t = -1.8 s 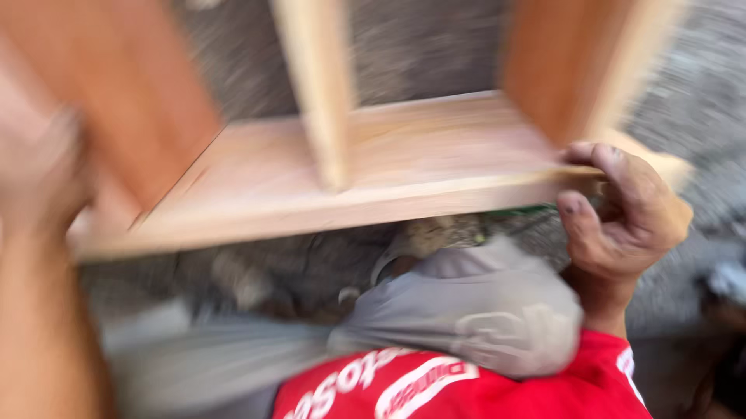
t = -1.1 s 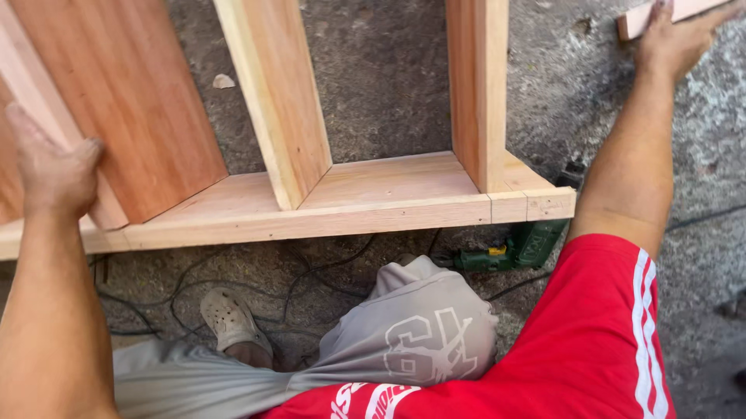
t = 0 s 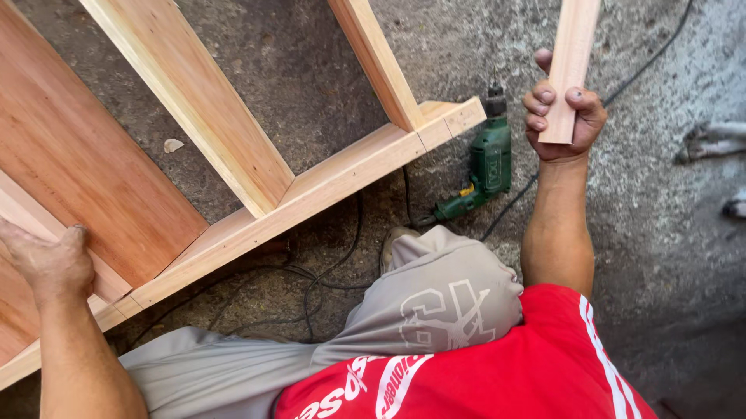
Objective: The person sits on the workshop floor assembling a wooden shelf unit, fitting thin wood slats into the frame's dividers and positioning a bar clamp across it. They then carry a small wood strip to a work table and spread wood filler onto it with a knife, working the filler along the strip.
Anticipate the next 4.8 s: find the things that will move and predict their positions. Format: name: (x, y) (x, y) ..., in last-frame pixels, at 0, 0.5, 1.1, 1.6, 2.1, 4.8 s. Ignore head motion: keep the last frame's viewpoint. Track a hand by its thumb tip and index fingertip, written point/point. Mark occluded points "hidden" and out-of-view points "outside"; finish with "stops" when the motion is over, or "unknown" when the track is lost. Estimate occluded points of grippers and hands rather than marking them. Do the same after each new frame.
thin pale wood slat: (576, 49) (539, 82) (440, 124) (432, 123) (410, 103) (207, 142)
thin pinkish wood strip: (29, 212) (28, 190) (11, 165) (17, 171) outside (147, 244)
left hand: (79, 234)/(18, 206) (87, 222)/(38, 201) (94, 214)/(51, 195) (92, 214)/(47, 188) (102, 206)/(45, 185) (119, 174)/(114, 172)
right hand: (576, 94)/(544, 56) (539, 172)/(536, 121) (509, 202)/(470, 157) (482, 204)/(479, 153) (508, 184)/(523, 121) (315, 145)/(300, 96)

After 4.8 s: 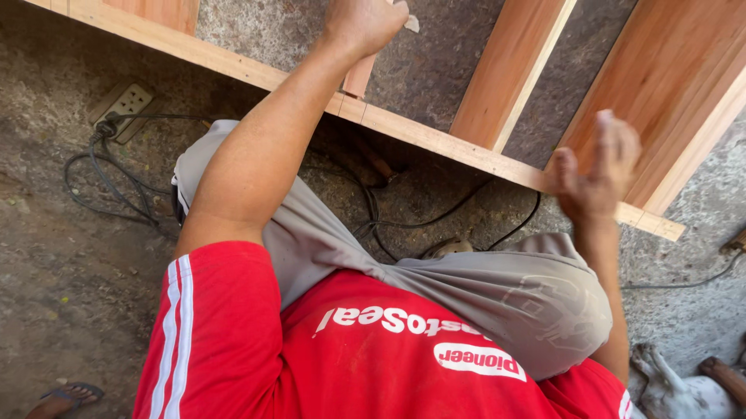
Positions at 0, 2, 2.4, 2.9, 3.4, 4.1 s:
thin pinkish wood strip: (361, 72) (349, 55) stops
left hand: (408, 4)/outside (327, 38)/(325, 37) (169, 272)/(155, 251) (90, 406)/(103, 371) outside outside
right hand: (564, 147)/(607, 113) (555, 139)/(562, 115) (534, 168)/(569, 120) outside/(455, 354) (289, 391)/(350, 296) outside/(121, 20)

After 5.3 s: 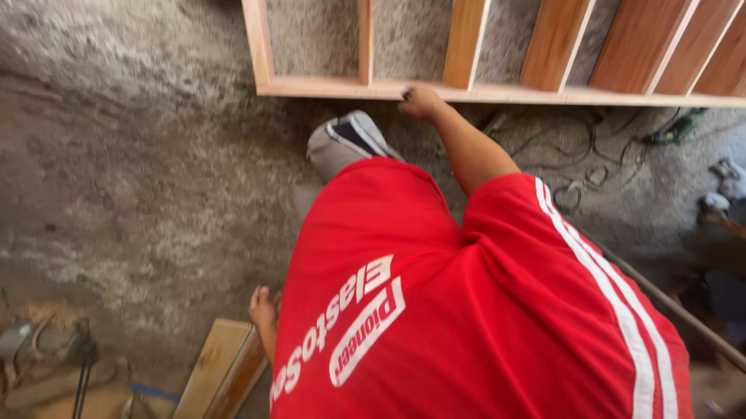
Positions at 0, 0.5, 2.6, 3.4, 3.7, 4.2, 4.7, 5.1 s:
long metal bar clamp: hidden hidden outside outside outside (52, 105) (312, 87) (442, 134)
left hand: (263, 283)/(256, 279) (106, 235)/(105, 229) outside outside outside (25, 60)/(41, 51) (292, 152)/(299, 134) (417, 191)/(421, 173)
right hand: (388, 107)/(394, 90) (273, 58)/(286, 46) outside outside (25, 128)/(139, 200) (204, 340)/(220, 353) (316, 353)/(324, 356) (405, 369)/(419, 382)

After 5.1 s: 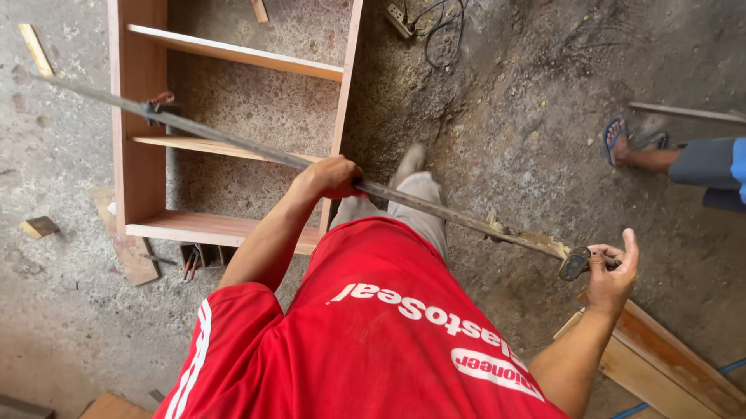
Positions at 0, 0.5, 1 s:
long metal bar clamp: (315, 170) (338, 21) outside
left hand: (364, 198)/(353, 187) (390, 36)/(390, 36) outside
right hand: (590, 246)/(625, 232) (661, 42)/(699, 12) outside

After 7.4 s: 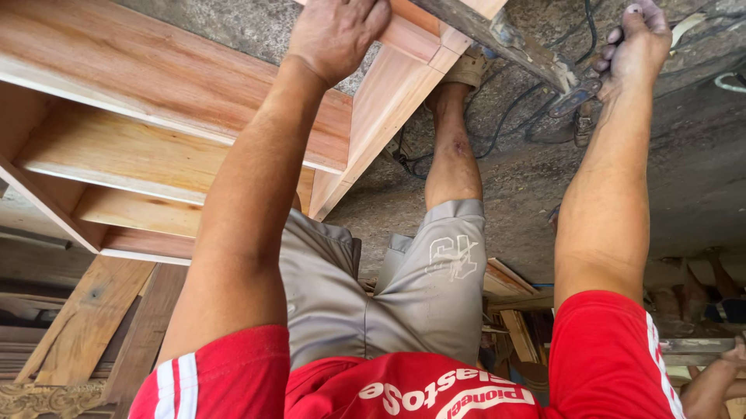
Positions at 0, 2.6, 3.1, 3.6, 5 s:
thin pinkish wood strip: (406, 35) hidden hidden hidden (387, 17)
long metal bar clamp: (478, 26) (568, 106) (570, 110) (482, 22) outside
right hand: (633, 10)/(641, 1) (557, 68)/(555, 65) (538, 102)/(544, 101) (533, 93)/(543, 91) (416, 64)/(427, 13)

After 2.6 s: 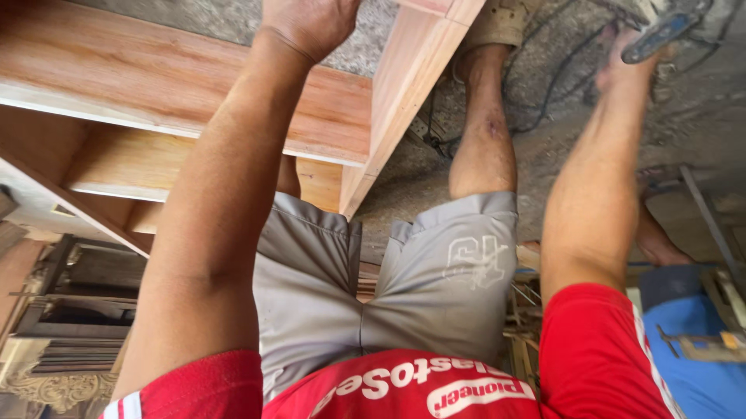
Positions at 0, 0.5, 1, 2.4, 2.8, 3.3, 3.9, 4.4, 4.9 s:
thin pinkish wood strip: hidden hidden hidden outside outside outside (244, 7) (191, 184) outside
long metal bar clamp: (653, 29) (662, 27) outside outside stops
right hand: outside (604, 38)/(613, 35) (596, 28)/(610, 23) (435, 5)/outside outside outside (422, 195)/(427, 172) (370, 377)/(383, 344) outside

